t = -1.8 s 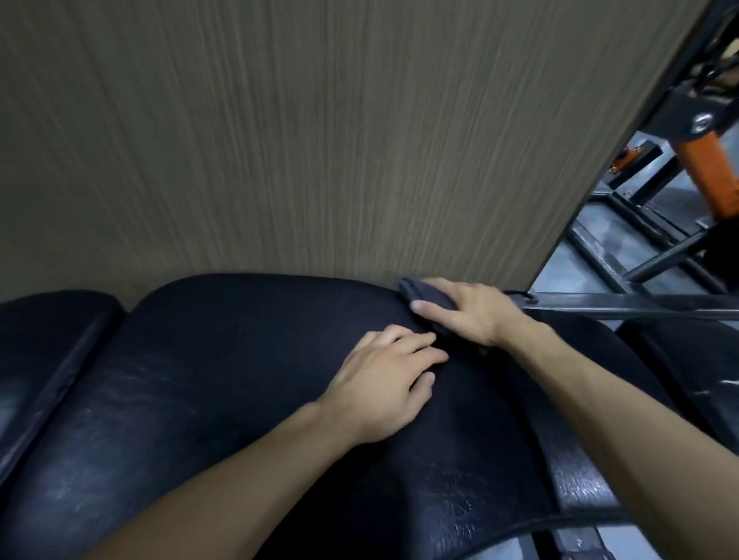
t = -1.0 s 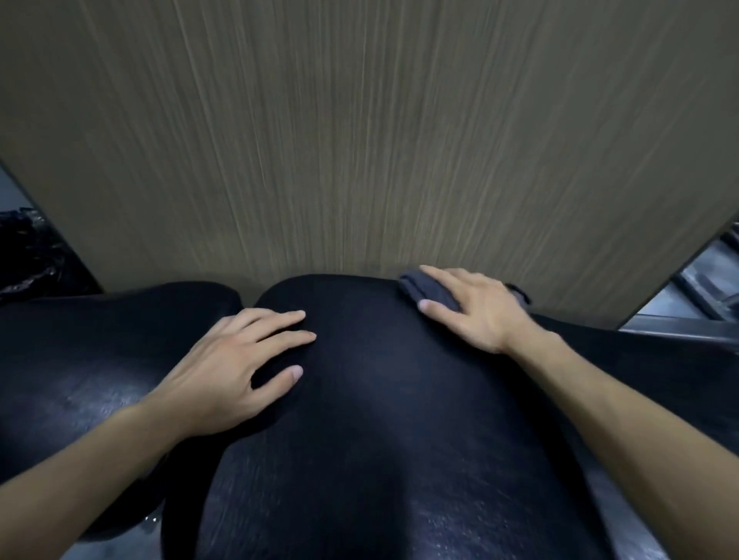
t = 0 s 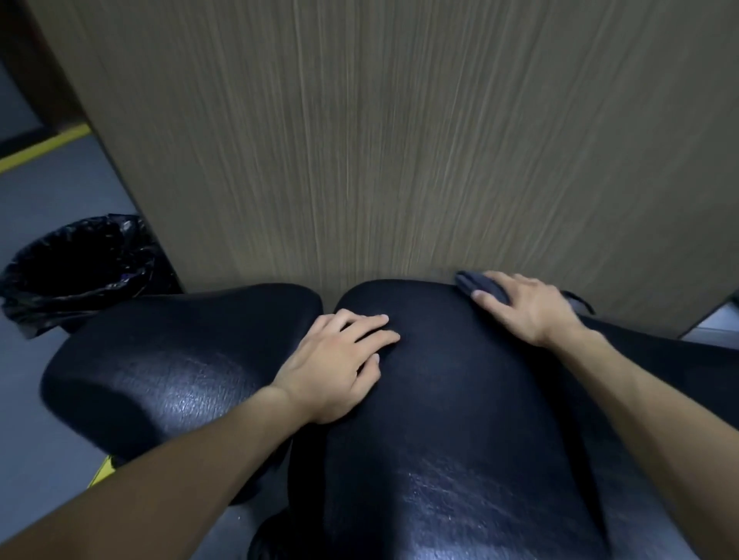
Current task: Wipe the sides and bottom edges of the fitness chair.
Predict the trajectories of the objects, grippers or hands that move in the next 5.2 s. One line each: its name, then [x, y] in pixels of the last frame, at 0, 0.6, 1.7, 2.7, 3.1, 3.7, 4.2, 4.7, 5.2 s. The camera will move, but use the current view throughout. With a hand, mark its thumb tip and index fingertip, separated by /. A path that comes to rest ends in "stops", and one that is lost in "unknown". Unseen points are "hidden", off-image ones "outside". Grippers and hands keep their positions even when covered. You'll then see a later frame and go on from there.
dark gray cleaning cloth: [494, 289] [433, 281] [318, 330] [171, 271] [238, 275] [117, 284] [137, 301] [81, 323] [78, 349]
left hand: [374, 357]/[392, 336] [373, 358]/[390, 338] [172, 289]/[182, 294] [91, 245]/[108, 247] [51, 250]/[70, 252] [31, 229]/[53, 229] [15, 236]/[37, 236] [39, 227]/[58, 231] [10, 264]/[32, 264]
right hand: [476, 292]/[485, 278] [397, 281]/[424, 281] [279, 358]/[296, 337] [126, 285]/[152, 279] [209, 267]/[233, 274] [92, 287]/[118, 290] [78, 280]/[149, 291] [12, 338]/[57, 327] [21, 422]/[9, 366]

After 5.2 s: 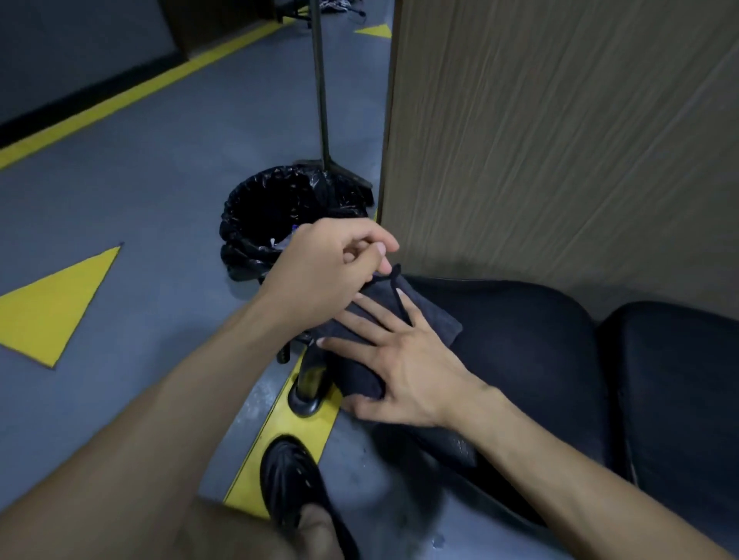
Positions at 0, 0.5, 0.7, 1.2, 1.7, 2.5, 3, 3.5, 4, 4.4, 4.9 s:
dark gray cleaning cloth: [387, 333] [485, 427] [545, 451] [652, 494] outside [659, 338] [714, 418] outside outside outside outside
left hand: [374, 245]/[396, 248] [428, 420]/[454, 416] [426, 437]/[457, 437] [554, 471]/[575, 475] outside [555, 423]/[564, 391] [563, 425]/[561, 392] outside outside outside outside
right hand: [347, 397]/[325, 336] [464, 517]/[440, 420] [512, 528]/[487, 424] [603, 559]/[594, 454] outside [610, 337]/[603, 308] [677, 472]/[626, 399] outside outside outside outside

